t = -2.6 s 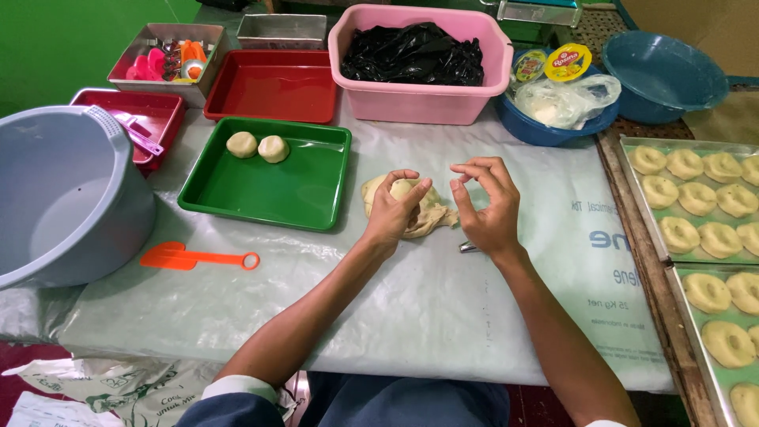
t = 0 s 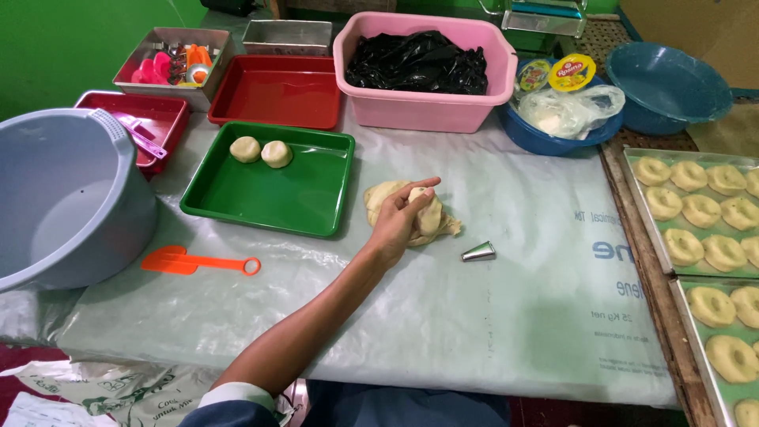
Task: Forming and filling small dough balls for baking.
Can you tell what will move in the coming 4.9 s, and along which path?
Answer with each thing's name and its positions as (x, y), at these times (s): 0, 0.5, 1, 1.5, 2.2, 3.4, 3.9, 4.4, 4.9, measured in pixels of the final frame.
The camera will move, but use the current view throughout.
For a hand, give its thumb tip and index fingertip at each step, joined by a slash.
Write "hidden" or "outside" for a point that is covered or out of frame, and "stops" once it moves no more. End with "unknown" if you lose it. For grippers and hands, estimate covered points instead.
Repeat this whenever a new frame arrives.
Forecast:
small dough ball: (421, 199) (451, 191) (489, 181) (402, 224) (415, 208) (412, 219) (418, 227) (468, 232) (430, 228)
left hand: (425, 191)/(431, 181) (379, 164)/(423, 169) (407, 172)/(437, 178) (375, 168)/(424, 163) (397, 166)/(429, 174) (391, 180)/(393, 142) (400, 200)/(400, 136) (475, 262)/(457, 176) (430, 189)/(407, 140)
right hand: outside (402, 210)/(410, 179) (460, 151)/(467, 193) (391, 230)/(386, 209) (404, 222)/(409, 178) (427, 226)/(423, 152) (438, 203)/(419, 170) (517, 173)/(482, 131) (456, 201)/(435, 147)

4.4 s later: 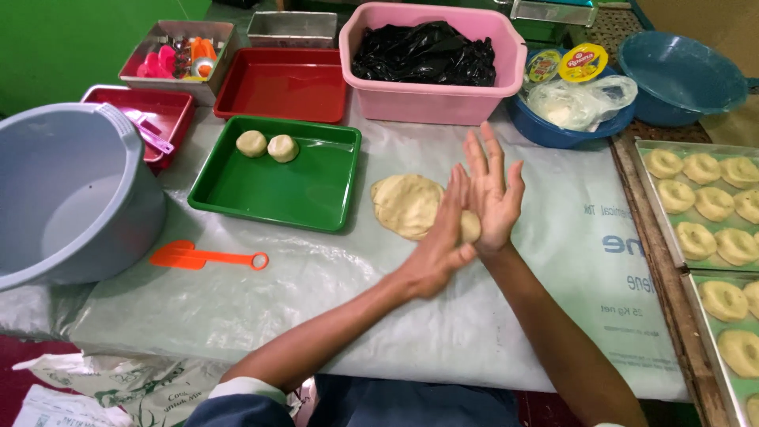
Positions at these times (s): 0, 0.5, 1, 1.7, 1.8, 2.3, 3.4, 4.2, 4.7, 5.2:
small dough ball: (467, 227) (429, 223) hidden hidden hidden (403, 209) (439, 201) (441, 205) (434, 201) (443, 202)
left hand: (475, 257)/(456, 171) (428, 184)/(405, 135) (438, 224)/(425, 141) (444, 215)/(440, 160) (437, 196)/(434, 163) (369, 155)/(410, 160) (442, 208)/(417, 153) (443, 208)/(412, 163) (438, 198)/(414, 161) (449, 213)/(421, 161)
right hand: (515, 167)/(480, 125) (454, 196)/(433, 142) (463, 199)/(436, 155) (466, 187)/(445, 145) (473, 183)/(454, 142) (400, 236)/(395, 194) (415, 220)/(421, 175) (417, 221)/(418, 190) stops

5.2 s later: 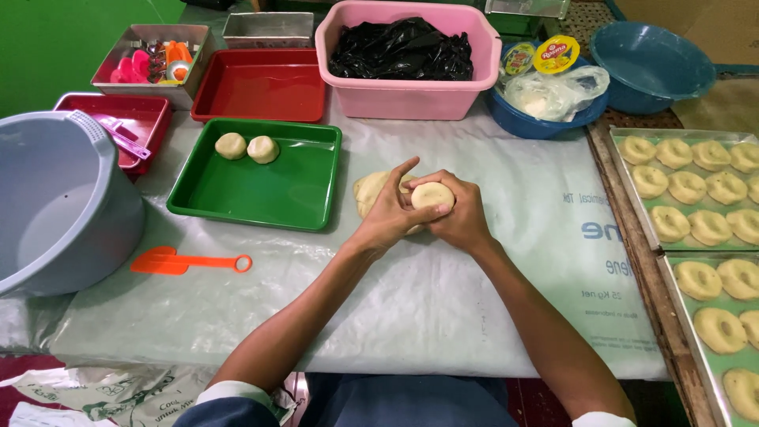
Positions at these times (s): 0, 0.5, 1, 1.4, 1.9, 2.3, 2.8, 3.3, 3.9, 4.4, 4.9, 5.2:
small dough ball: (433, 198) (434, 197) (429, 196) (430, 201) (431, 202) (417, 194) (430, 200) (435, 197) (420, 186) (428, 179) (420, 194) (419, 191)
left hand: (439, 209)/(411, 157) (432, 198)/(403, 162) (437, 204)/(410, 158) (423, 190)/(406, 165) (437, 209)/(410, 165) (421, 189)/(397, 157) (437, 210)/(408, 156) (434, 200)/(410, 158) (419, 184)/(395, 155) (412, 167)/(424, 178) (424, 180)/(431, 173) (437, 192)/(432, 194)
right hand: (408, 213)/(408, 186) (409, 207)/(411, 184) (405, 210)/(424, 176) (399, 215)/(408, 187) (410, 215)/(412, 194) (406, 221)/(406, 181) (405, 217)/(405, 185) (404, 210)/(408, 177) (404, 213)/(413, 161) (421, 189)/(419, 165) (407, 216)/(412, 165) (407, 215)/(412, 172)

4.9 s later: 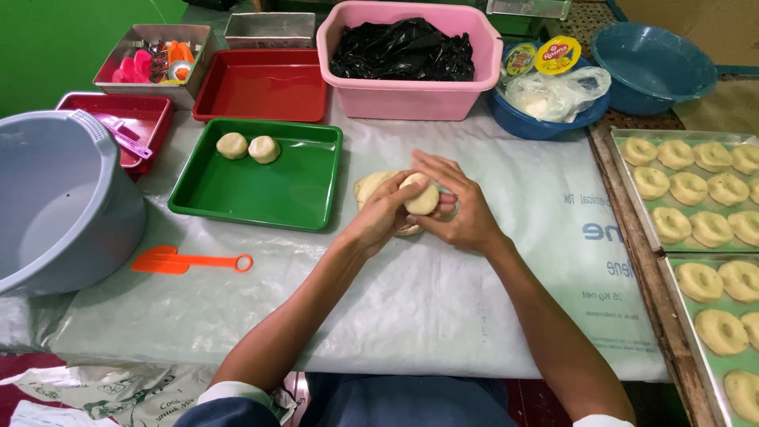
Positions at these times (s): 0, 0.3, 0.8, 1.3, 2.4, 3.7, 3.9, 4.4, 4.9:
small dough ball: (420, 193) (420, 191) (429, 204) (435, 198) (429, 207) (464, 161) (500, 85) (407, 85) (399, 91)
left hand: (424, 180)/(431, 172) (437, 192)/(433, 194) (435, 197)/(430, 190) (440, 205)/(414, 167) (435, 203)/(407, 164) (447, 154)/(423, 142) (477, 177)/(478, 156) (548, 251)/(552, 237) (539, 249)/(537, 247)
right hand: (407, 216)/(412, 164) (407, 214)/(413, 171) (407, 216)/(405, 183) (411, 212)/(413, 179) (406, 220)/(404, 188) (456, 177)/(463, 139) (491, 116)/(498, 65) (410, 113)/(405, 80) (400, 114)/(399, 84)

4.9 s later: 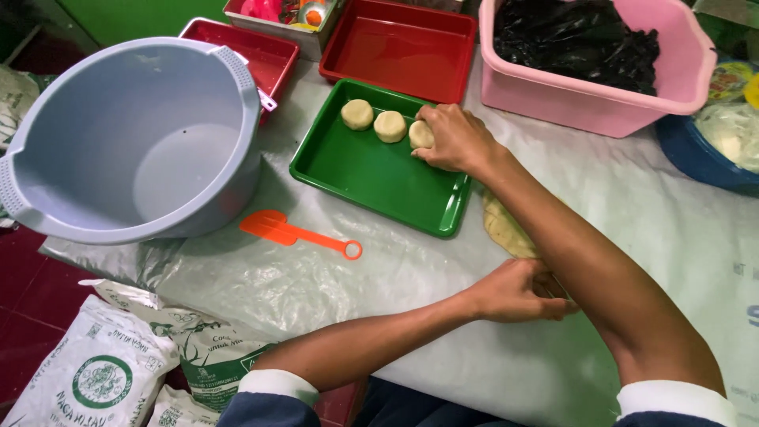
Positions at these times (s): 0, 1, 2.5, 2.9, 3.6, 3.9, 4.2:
small dough ball: (422, 135) (315, 218) stops
large lump of dough: (510, 225) (434, 284) (426, 275) (424, 277) (409, 267) stops
small piece of dough: hidden hidden hidden hidden (487, 266) (517, 249) (522, 260)
left hand: (570, 314)/(566, 308) (460, 289)/(448, 219) (441, 268)/(435, 216) (456, 290)/(457, 232) (448, 270)/(452, 230) (449, 271)/(460, 240) (453, 271)/(461, 249)
right hand: (421, 152)/(421, 121) (454, 299)/(453, 260) (448, 284)/(443, 249) (450, 277)/(444, 258) (478, 269)/(478, 254) (511, 251)/(512, 223) (529, 226)/(514, 246)

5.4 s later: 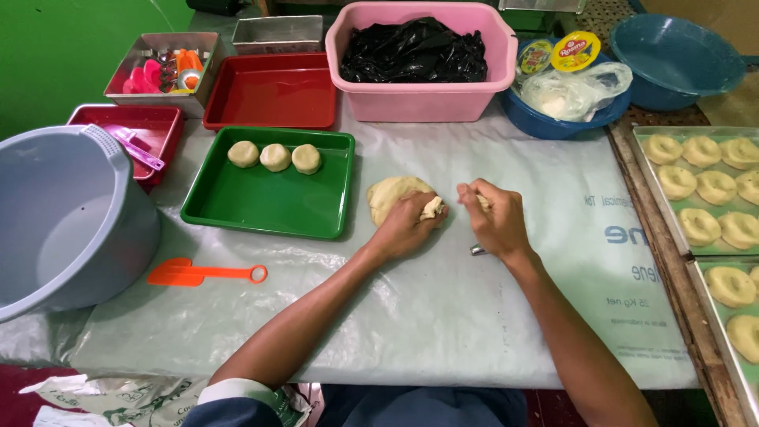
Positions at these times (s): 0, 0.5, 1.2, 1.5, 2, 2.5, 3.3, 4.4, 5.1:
small piece of dough: (482, 202) (475, 208) (462, 211) (488, 201) (494, 210) (506, 212) (481, 182) (389, 187) (424, 204)
left hand: (444, 219)/(439, 215) (444, 221)/(437, 219) (441, 220)/(435, 218) (440, 220)/(434, 220) (441, 226)/(440, 224) (442, 227)/(441, 223) (421, 241)/(449, 214) (415, 172)/(408, 208) (418, 176)/(446, 198)
right hand: (461, 188)/(463, 208) (450, 204)/(447, 191) (438, 208)/(439, 205) (469, 194)/(465, 195) (492, 171)/(488, 189) (494, 190)/(488, 166) (480, 206)/(490, 166) (437, 199)/(456, 158) (447, 203)/(448, 167)

